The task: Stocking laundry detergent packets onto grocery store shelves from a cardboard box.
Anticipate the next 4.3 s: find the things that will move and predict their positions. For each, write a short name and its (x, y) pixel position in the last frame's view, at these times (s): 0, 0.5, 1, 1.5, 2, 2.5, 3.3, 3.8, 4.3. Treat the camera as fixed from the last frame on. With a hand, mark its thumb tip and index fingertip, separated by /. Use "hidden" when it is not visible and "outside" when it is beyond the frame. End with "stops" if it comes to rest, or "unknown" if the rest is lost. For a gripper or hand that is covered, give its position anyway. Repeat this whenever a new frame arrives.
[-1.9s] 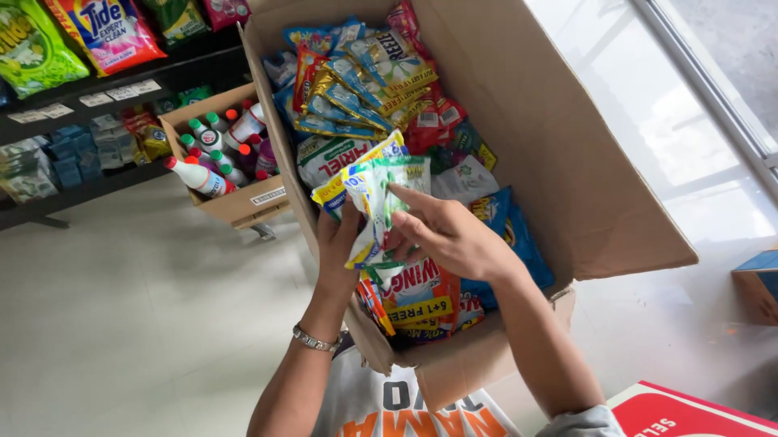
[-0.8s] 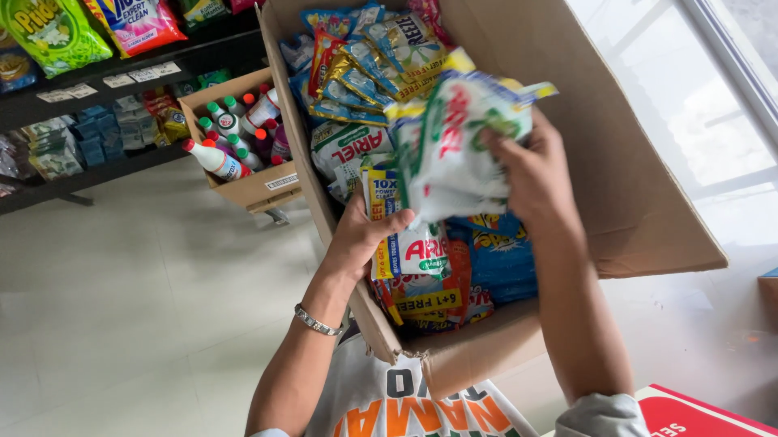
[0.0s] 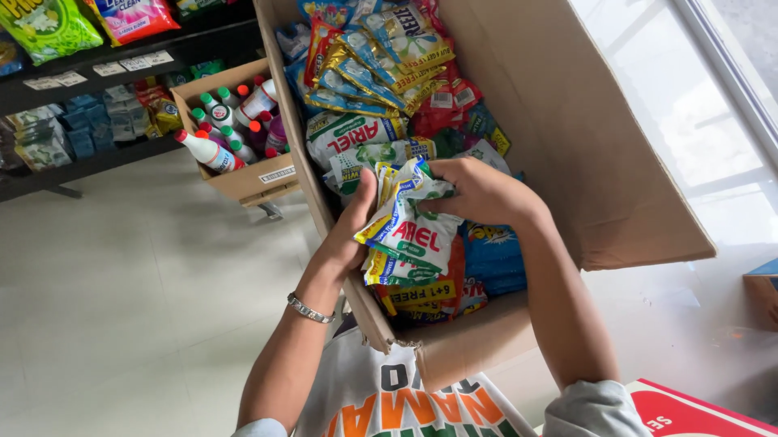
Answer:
stack of green and white Ariel detergent packets: (407, 231) (405, 224) (405, 219) (405, 222) (393, 212) (404, 217) (375, 248) (247, 369) outside
green and white Ariel detergent packet: (483, 159) (483, 159) (495, 165) (510, 130) (452, 205) (441, 238) (356, 382) outside outside
left hand: (378, 177)/(410, 179) (392, 211)/(395, 184) (390, 207)/(392, 177) (390, 206)/(391, 173) (390, 194)/(391, 171) (396, 200)/(397, 174) (350, 255)/(355, 206) (197, 391)/(200, 363) outside
right hand: (426, 211)/(422, 186) (484, 163)/(487, 122) (441, 194)/(448, 170) (491, 227)/(506, 187) (469, 218)/(480, 164) (431, 235)/(460, 209) (434, 256)/(403, 222) (252, 352)/(243, 326) outside

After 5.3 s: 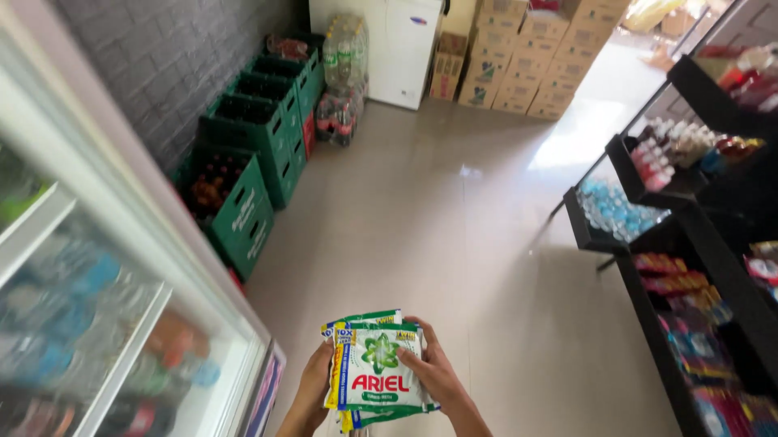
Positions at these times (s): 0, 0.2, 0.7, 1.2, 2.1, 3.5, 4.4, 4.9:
stack of green and white Ariel detergent packets: (377, 368) (383, 293) (417, 167) (429, 122) (463, 73) (475, 72) stops
green and white Ariel detergent packet: (379, 367) (387, 293) (420, 167) (431, 122) (465, 74) (482, 76) stops
left hand: (328, 340)/(348, 346) (342, 270)/(353, 278) (391, 147)/(397, 153) (403, 118)/(408, 122) (453, 65)/(450, 68) (468, 73)/(466, 68) (472, 78)/(471, 74) (473, 72)/(472, 69)
right hand: (397, 348)/(408, 318) (403, 275)/(410, 259) (434, 152)/(439, 147) (444, 105)/(445, 103) (474, 65)/(478, 66) (489, 78)/(491, 76) stops

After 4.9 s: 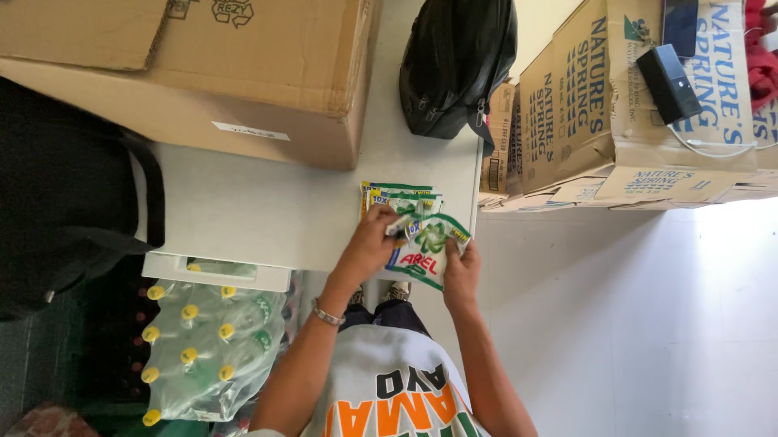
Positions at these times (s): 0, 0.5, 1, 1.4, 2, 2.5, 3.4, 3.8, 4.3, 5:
stack of green and white Ariel detergent packets: (404, 225) (386, 233) (395, 233) (380, 229) (403, 226) (405, 226) (399, 197) stops
green and white Ariel detergent packet: (428, 250) (444, 238) (476, 241) (437, 238) (415, 232) (410, 234) (402, 203) (399, 200) (407, 205) (405, 204)
left hand: (402, 239)/(404, 220) (364, 215)/(366, 197) (382, 231)/(373, 216) (371, 221)/(362, 208) (389, 226)/(369, 220) (391, 227)/(369, 210) (377, 199)/(358, 196) (376, 190)/(361, 193) (376, 204)/(354, 187) (378, 205)/(363, 199)
right hand: (450, 238)/(448, 230) (468, 239)/(466, 232) (494, 232)/(493, 223) (464, 227)/(462, 219) (421, 226)/(440, 223) (420, 223)/(434, 227) (410, 192)/(430, 195) (415, 190)/(433, 191) (425, 192)/(439, 186) (427, 188)/(428, 179)

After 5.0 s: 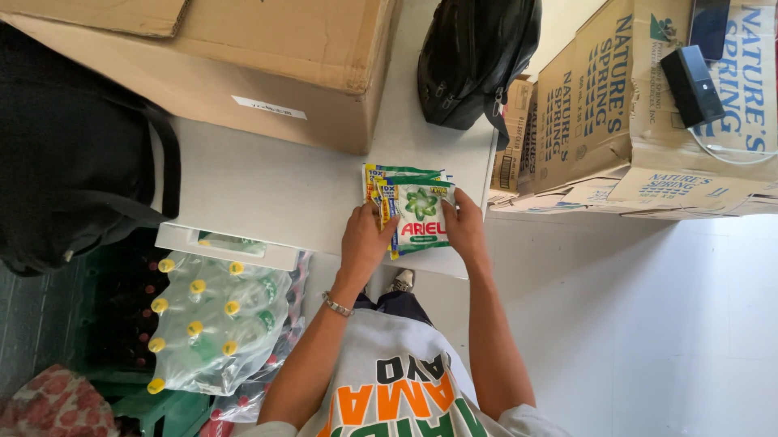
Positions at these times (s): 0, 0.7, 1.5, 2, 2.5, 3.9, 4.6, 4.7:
stack of green and white Ariel detergent packets: (411, 210) (412, 215) (412, 222) (412, 224) (406, 212) (410, 217) (454, 246) (456, 258)
green and white Ariel detergent packet: (421, 216) (424, 227) (416, 229) (419, 233) (407, 214) (413, 219) (455, 247) (456, 258)
left hand: (394, 217)/(379, 209) (393, 226)/(387, 208) (387, 223)/(377, 204) (391, 225)/(384, 211) (376, 206)/(367, 192) (382, 209)/(377, 211) (434, 221)/(441, 224) (446, 237)/(451, 240)
right hand: (443, 201)/(443, 193) (442, 218)/(459, 215) (437, 216)/(455, 220) (433, 227)/(452, 228) (426, 209)/(446, 200) (431, 212)/(431, 219) (482, 249)/(485, 236) (481, 262)/(481, 252)

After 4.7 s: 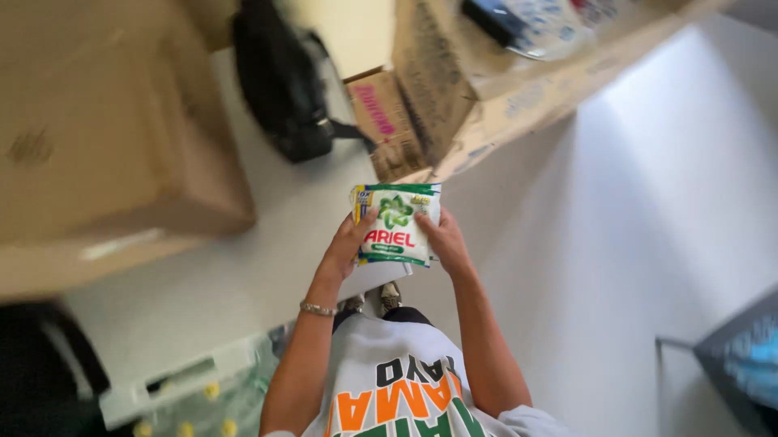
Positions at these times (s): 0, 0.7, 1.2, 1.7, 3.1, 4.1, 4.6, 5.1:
stack of green and white Ariel detergent packets: (396, 223) (512, 363) outside outside outside outside outside outside
green and white Ariel detergent packet: (396, 223) (512, 363) outside outside outside outside outside outside
left hand: (374, 212)/(383, 212) (513, 346)/(518, 329) outside outside outside outside outside outside
right hand: (418, 214)/(415, 207) (536, 382)/(534, 375) outside outside outside outside outside outside

